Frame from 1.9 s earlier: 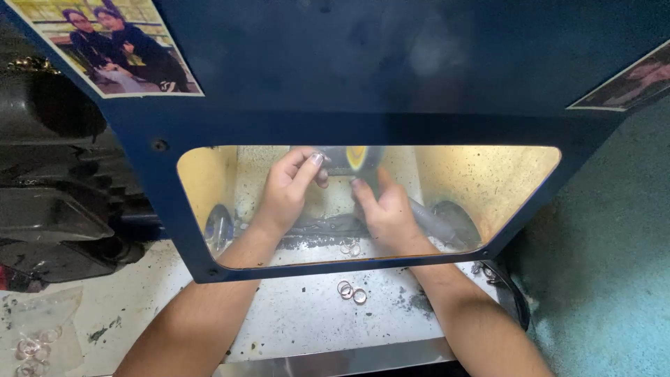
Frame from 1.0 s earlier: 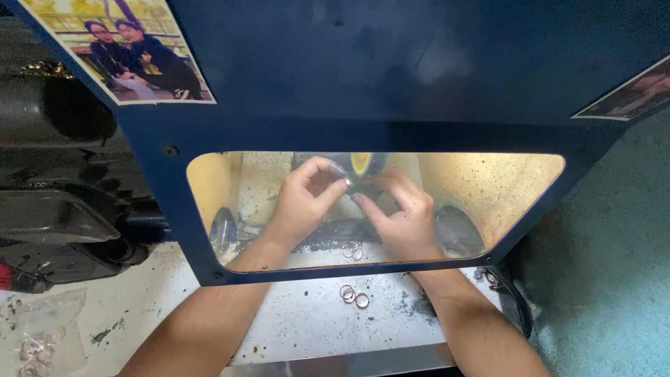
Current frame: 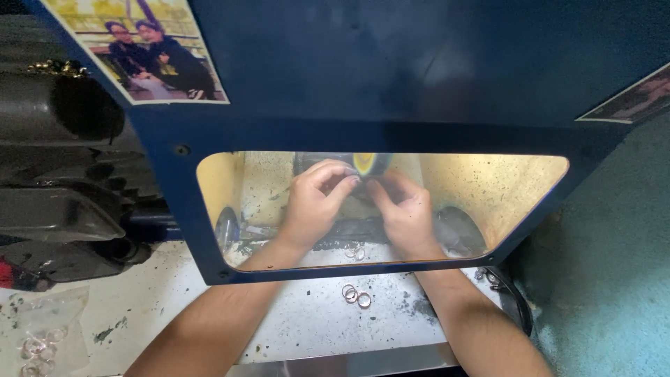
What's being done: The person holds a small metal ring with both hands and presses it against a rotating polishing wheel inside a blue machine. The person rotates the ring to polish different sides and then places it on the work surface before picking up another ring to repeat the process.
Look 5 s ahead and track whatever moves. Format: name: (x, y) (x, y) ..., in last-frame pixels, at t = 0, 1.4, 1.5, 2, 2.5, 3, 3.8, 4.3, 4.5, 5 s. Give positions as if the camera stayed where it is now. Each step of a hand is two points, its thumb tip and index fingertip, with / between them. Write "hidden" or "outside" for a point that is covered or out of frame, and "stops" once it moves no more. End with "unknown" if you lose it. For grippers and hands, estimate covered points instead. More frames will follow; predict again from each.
small shiny metal ring: (361, 179) (362, 176) (364, 177) (361, 177) (358, 174) (371, 199) (363, 195) (359, 182) stops
left hand: (356, 175)/(358, 173) (366, 178)/(359, 180) (368, 181)/(360, 183) (355, 174)/(361, 175) (351, 171)/(356, 167) (367, 200)/(367, 198) (357, 188)/(363, 188) (359, 178)/(365, 185) (356, 176)/(362, 184) (362, 180)/(367, 188)
right hand: (365, 179)/(360, 175) (363, 169)/(353, 175) (364, 169)/(353, 175) (361, 179)/(360, 176) (360, 175)/(358, 180) (375, 203)/(376, 197) (365, 201)/(370, 194) (361, 184)/(366, 182) (358, 179)/(363, 177) (356, 188)/(367, 190)

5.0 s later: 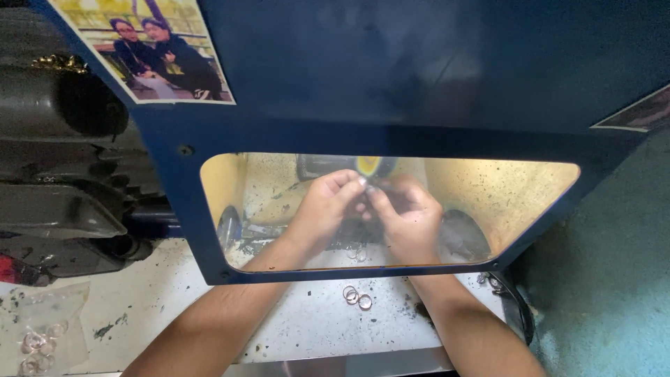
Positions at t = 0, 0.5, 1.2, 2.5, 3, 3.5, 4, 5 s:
small shiny metal ring: (366, 184) (369, 184) (363, 182) (368, 203) (367, 197) (362, 179) (360, 176) (372, 199)
left hand: (367, 181)/(372, 189) (368, 179)/(372, 186) (360, 180)/(366, 188) (365, 207)/(366, 197) (363, 198)/(366, 188) (356, 177)/(361, 174) (351, 175)/(358, 174) (364, 198)/(368, 195)
right hand: (361, 190)/(371, 192) (364, 186)/(372, 191) (360, 187)/(370, 185) (374, 204)/(376, 198) (374, 195)/(375, 189) (360, 180)/(359, 177) (360, 179)/(357, 187) (375, 200)/(376, 193)

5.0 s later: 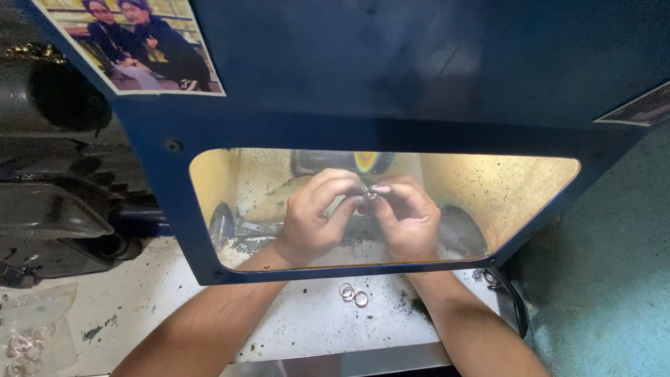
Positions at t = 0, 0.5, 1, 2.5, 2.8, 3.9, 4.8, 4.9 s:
small shiny metal ring: (370, 195) (365, 192) (363, 180) (364, 183) (371, 188) (366, 194) (370, 200) (369, 201)
left hand: (362, 194)/(365, 191) (359, 183)/(364, 181) (358, 182)/(361, 177) (361, 182)/(363, 177) (368, 191)/(368, 185) (361, 191)/(366, 185) (363, 197)/(367, 196) (364, 198)/(367, 197)
right hand: (373, 196)/(374, 188) (363, 199)/(370, 191) (358, 181)/(362, 171) (359, 181)/(366, 174) (368, 190)/(374, 184) (373, 194)/(375, 188) (374, 200)/(375, 195) (373, 201)/(375, 196)

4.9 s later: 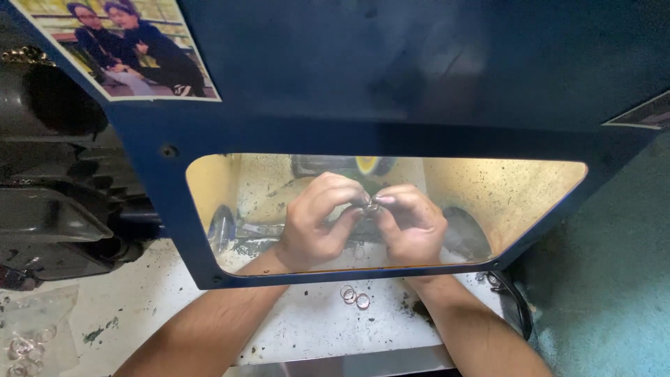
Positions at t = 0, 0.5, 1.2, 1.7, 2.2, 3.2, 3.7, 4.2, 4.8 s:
small shiny metal ring: (371, 204) (368, 206) (369, 200) (363, 177) (363, 178) (373, 199) (359, 177) (372, 199) (369, 200)
left hand: (365, 202)/(368, 201) (362, 202)/(368, 201) (361, 199)/(367, 197) (356, 176)/(362, 178) (356, 175)/(362, 177) (368, 199)/(370, 197) (355, 176)/(358, 177) (366, 199)/(369, 196) (358, 194)/(366, 191)
right hand: (375, 204)/(376, 199) (374, 208)/(377, 203) (378, 198)/(378, 194) (365, 175)/(357, 180) (365, 176)/(357, 181) (379, 198)/(376, 191) (361, 177)/(353, 179) (374, 198)/(373, 193) (375, 199)/(376, 193)

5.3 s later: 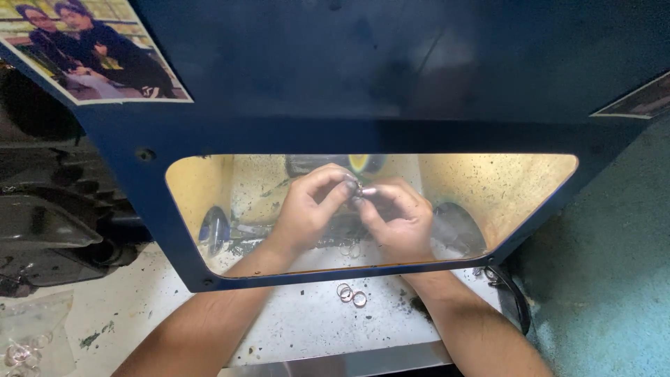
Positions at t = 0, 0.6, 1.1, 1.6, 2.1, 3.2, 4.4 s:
small shiny metal ring: (357, 191) (354, 177) (356, 177) (361, 198) (356, 180) (361, 199) (364, 197)
left hand: (353, 182)/(359, 184) (351, 172)/(360, 172) (353, 173)/(361, 174) (359, 194)/(363, 191) (354, 175)/(365, 179) (357, 190)/(364, 191) (356, 196)/(358, 192)
right hand: (356, 198)/(360, 189) (354, 178)/(359, 172) (356, 181)/(360, 177) (360, 203)/(367, 200) (356, 184)/(360, 178) (359, 202)/(366, 198) (367, 195)/(368, 191)

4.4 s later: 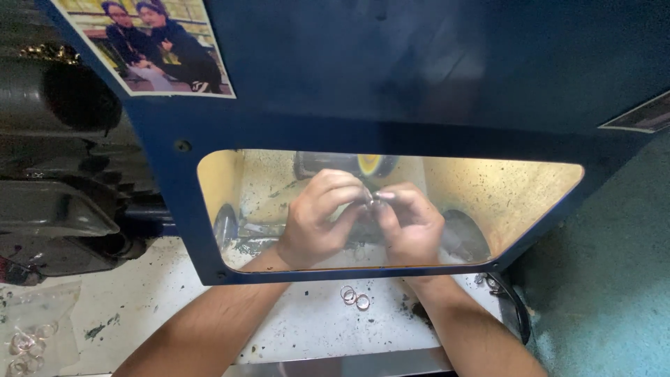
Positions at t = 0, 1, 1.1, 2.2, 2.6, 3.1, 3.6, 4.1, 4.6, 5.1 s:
small shiny metal ring: (374, 200) (371, 207) (372, 206) (370, 190) (363, 178) (367, 176) (375, 196) (373, 196) (367, 193) (367, 182)
left hand: (367, 199)/(370, 195) (361, 208)/(349, 185) (356, 201)/(348, 184) (363, 188)/(367, 187) (357, 175)/(362, 176) (360, 175)/(364, 176) (371, 193)/(371, 193) (368, 197)/(369, 193) (361, 183)/(368, 185) (364, 178)/(371, 178)
right hand: (377, 199)/(377, 195) (377, 199)/(371, 195) (377, 200)/(370, 196) (374, 191)/(376, 184) (365, 172)/(356, 177) (367, 171)/(358, 179) (378, 192)/(377, 188) (378, 195)/(377, 187) (369, 200)/(373, 189) (359, 185)/(364, 180)

